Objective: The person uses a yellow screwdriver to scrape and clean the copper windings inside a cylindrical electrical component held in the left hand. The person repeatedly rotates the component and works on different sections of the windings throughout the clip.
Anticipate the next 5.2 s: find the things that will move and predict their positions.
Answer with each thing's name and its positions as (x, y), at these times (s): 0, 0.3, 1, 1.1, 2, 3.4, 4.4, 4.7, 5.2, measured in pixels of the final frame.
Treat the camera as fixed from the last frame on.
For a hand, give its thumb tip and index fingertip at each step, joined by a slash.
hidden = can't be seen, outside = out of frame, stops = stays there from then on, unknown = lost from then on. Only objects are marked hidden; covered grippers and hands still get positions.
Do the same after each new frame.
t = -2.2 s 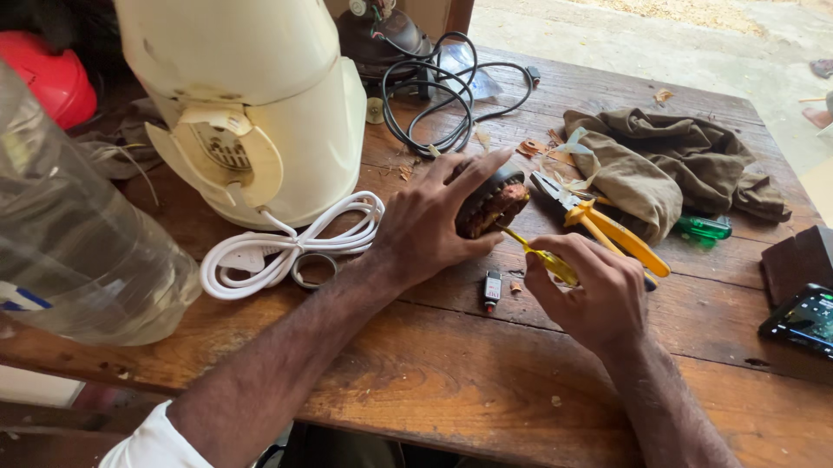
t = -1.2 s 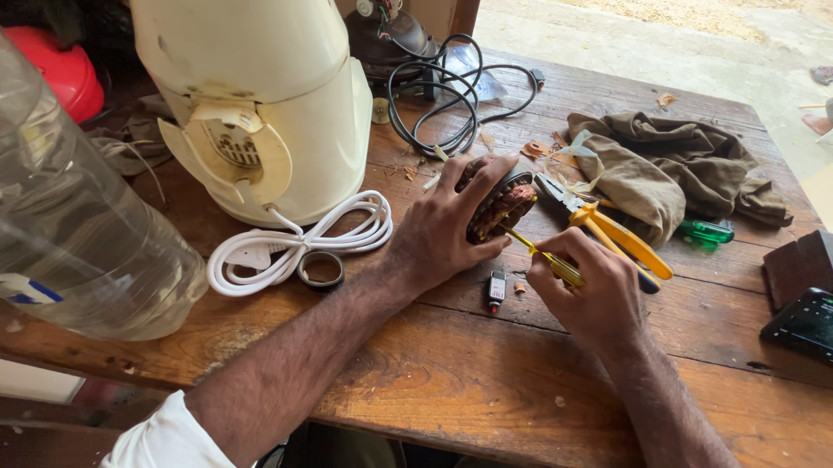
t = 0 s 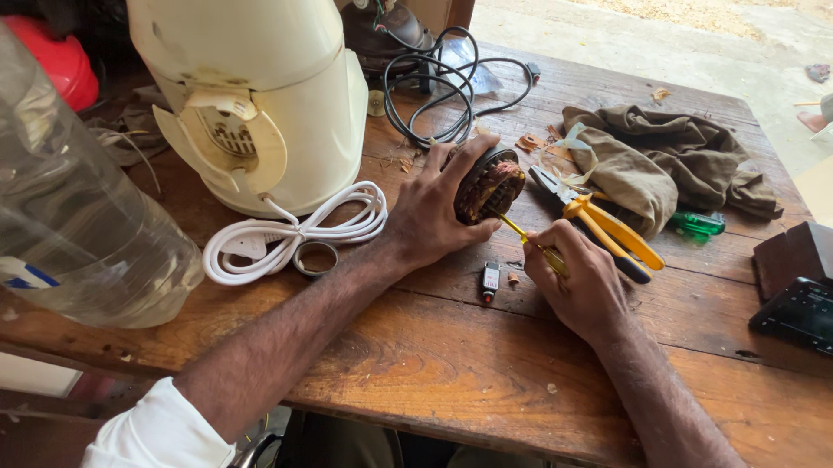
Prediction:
round motor stator with copper windings: (489, 186) (490, 182) (497, 181) (499, 180) (497, 182) (501, 191) (484, 178) (475, 172) (480, 195)
yellow screwdriver: (541, 250) (545, 247) (540, 239) (543, 237) (535, 234) (539, 243) (533, 236) (508, 229) (556, 240)
left hand: (501, 225)/(491, 137) (506, 223)/(492, 130) (509, 218)/(500, 128) (509, 219)/(503, 126) (507, 220)/(504, 130) (511, 226)/(521, 141) (497, 216)/(487, 130) (490, 207)/(469, 121) (497, 235)/(492, 147)
right hand: (526, 253)/(540, 247) (528, 248)/(539, 242) (528, 237)/(535, 228) (525, 228)/(526, 213) (532, 233)/(535, 236) (528, 242)/(526, 227) (523, 233)/(523, 237) (501, 230)/(506, 233) (537, 228)/(553, 231)

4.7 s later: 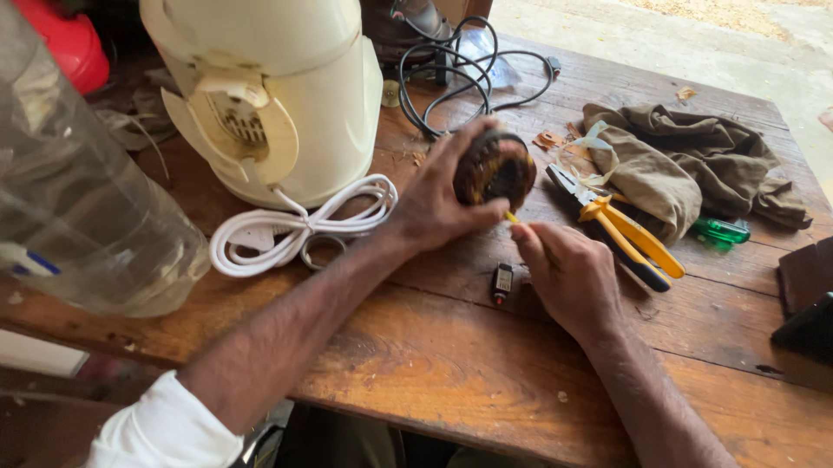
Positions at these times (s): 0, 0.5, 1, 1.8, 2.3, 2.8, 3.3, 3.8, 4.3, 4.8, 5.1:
round motor stator with copper windings: (495, 170) (499, 195) (506, 201) (503, 197) (505, 191) (511, 186) (508, 187) (517, 196) stops
yellow screwdriver: (527, 231) (578, 245) (563, 253) (558, 253) (542, 252) (559, 248) (533, 230) (532, 242) (531, 231) (528, 230) (535, 240)
left hand: (509, 208)/(491, 116) (515, 237)/(516, 145) (516, 247)/(525, 148) (514, 242)/(520, 145) (515, 228)/(517, 137) (526, 233)/(521, 132) (519, 231)/(514, 134) (528, 239)/(534, 146) (521, 232)/(527, 138) stops
right hand: (520, 232)/(524, 235) (558, 233)/(575, 236) (541, 246)/(561, 248) (535, 250)/(557, 248) (528, 260)/(547, 269) (547, 240)/(553, 243) (542, 242)/(532, 247) (535, 257)/(543, 251) (538, 234)/(525, 242) (536, 234)/(523, 238) (547, 232)/(521, 243)

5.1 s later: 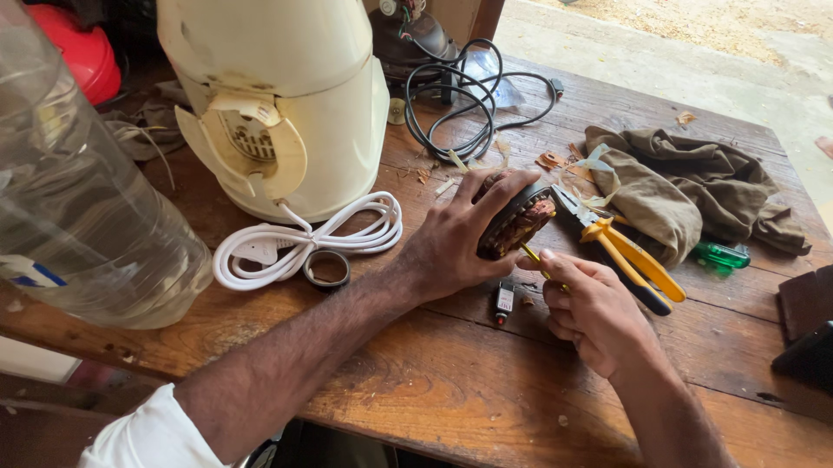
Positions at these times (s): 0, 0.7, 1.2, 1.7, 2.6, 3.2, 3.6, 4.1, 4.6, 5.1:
yellow screwdriver: (539, 263) (611, 321) (434, 424) (481, 370) (568, 272) (566, 277) (566, 275) (565, 266) (576, 272) (575, 268)
left hand: (524, 259)/(536, 169) (505, 254)/(523, 171) (505, 249)/(510, 172) (506, 244)/(516, 171) (516, 249)/(543, 177) (515, 253)/(537, 175) (512, 253)/(530, 179) (512, 243)/(518, 168) (520, 247)/(531, 173) (517, 236)/(524, 168)
right hand: (550, 255)/(525, 265) (567, 294)/(580, 277) (382, 423)/(380, 403) (387, 421)/(381, 402) (548, 271)/(558, 251) (547, 268)/(558, 254) (547, 268)/(555, 251) (549, 260)/(548, 243) (560, 257)/(550, 239) (562, 257)/(551, 239)

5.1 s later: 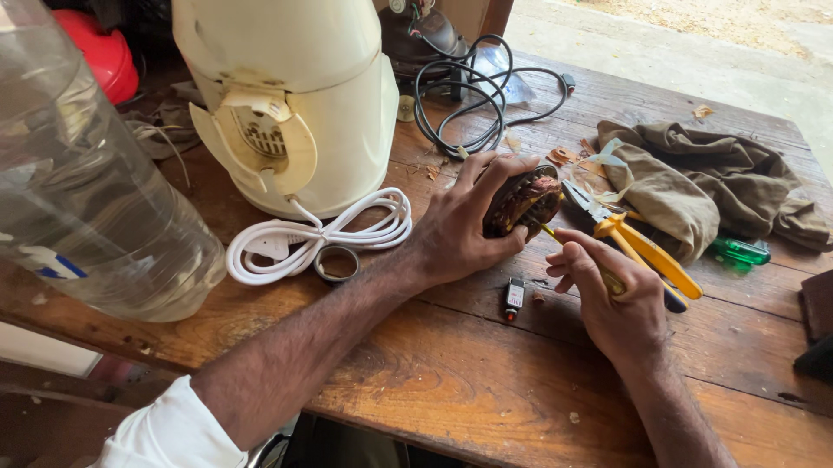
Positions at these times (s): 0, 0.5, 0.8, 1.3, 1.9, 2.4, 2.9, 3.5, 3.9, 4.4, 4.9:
yellow screwdriver: (586, 261) (585, 257) (586, 265) (581, 270) (587, 263) (575, 267) (567, 265) stops
left hand: (526, 230)/(533, 160) (529, 230)/(539, 150) (517, 240)/(543, 158) (528, 253)/(547, 160) (526, 256)/(540, 163) (527, 251)/(542, 162) (529, 240)/(546, 165) (530, 235)/(540, 161) (531, 232)/(536, 158) (527, 243)/(544, 164) (527, 248)/(548, 165)
right hand: (572, 251)/(561, 232) (570, 245)/(575, 231) (572, 254)/(579, 246) (560, 258)/(568, 247) (569, 249)/(567, 244) (557, 249)/(562, 240) (552, 262)/(557, 244) stops

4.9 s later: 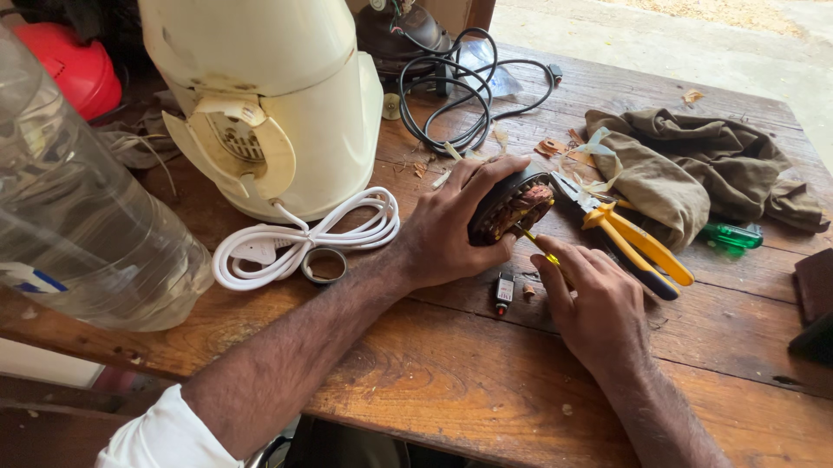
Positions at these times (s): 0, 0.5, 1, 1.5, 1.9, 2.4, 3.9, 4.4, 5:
round motor stator with copper windings: (510, 205) (511, 206) (507, 207) (505, 204) (500, 204) (498, 205) (496, 202) (506, 181) (506, 181)
yellow screwdriver: (548, 256) (551, 255) (558, 257) (605, 252) (593, 268) (568, 268) (579, 268) (627, 257) (647, 249)
left hand: (509, 243)/(523, 158) (509, 248)/(524, 161) (504, 247)/(525, 158) (498, 243)/(518, 155) (497, 244)/(512, 159) (501, 243)/(512, 158) (505, 239)/(512, 156) (518, 243)/(527, 223) (502, 307)/(487, 286)
right hand: (537, 261)/(540, 239) (538, 261)/(542, 240) (541, 252)/(553, 238) (588, 247)/(605, 243) (576, 255)/(583, 258) (548, 256)/(559, 257) (545, 253)/(554, 261) (597, 235)/(609, 240) (627, 223)/(644, 217)

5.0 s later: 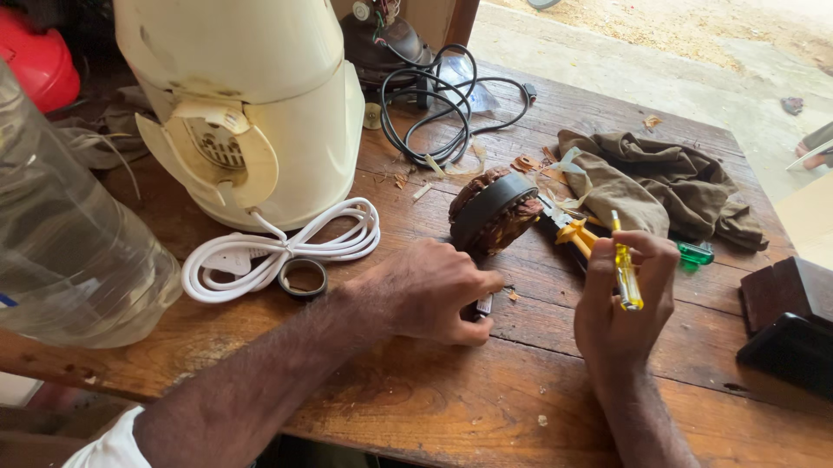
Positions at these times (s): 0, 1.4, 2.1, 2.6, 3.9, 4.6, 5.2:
yellow screwdriver: (623, 269) (577, 288) (587, 297) (588, 291) (551, 289) (520, 290) (522, 287)
small black switch with red button: (482, 307) (523, 246) (526, 257) (524, 257) (489, 336) stops
left hand: (486, 323)/(470, 301) (523, 260)/(527, 237) (515, 264)/(532, 252) (518, 268)/(531, 255) (494, 282)/(511, 209) (490, 258)/(508, 196) (487, 262)/(500, 183)
right hand: (606, 244)/(621, 239) (526, 277)/(555, 252) (538, 278)/(555, 266) (542, 274)/(561, 254) (528, 268)/(557, 265) (500, 290)/(510, 280) (505, 278)/(503, 262)

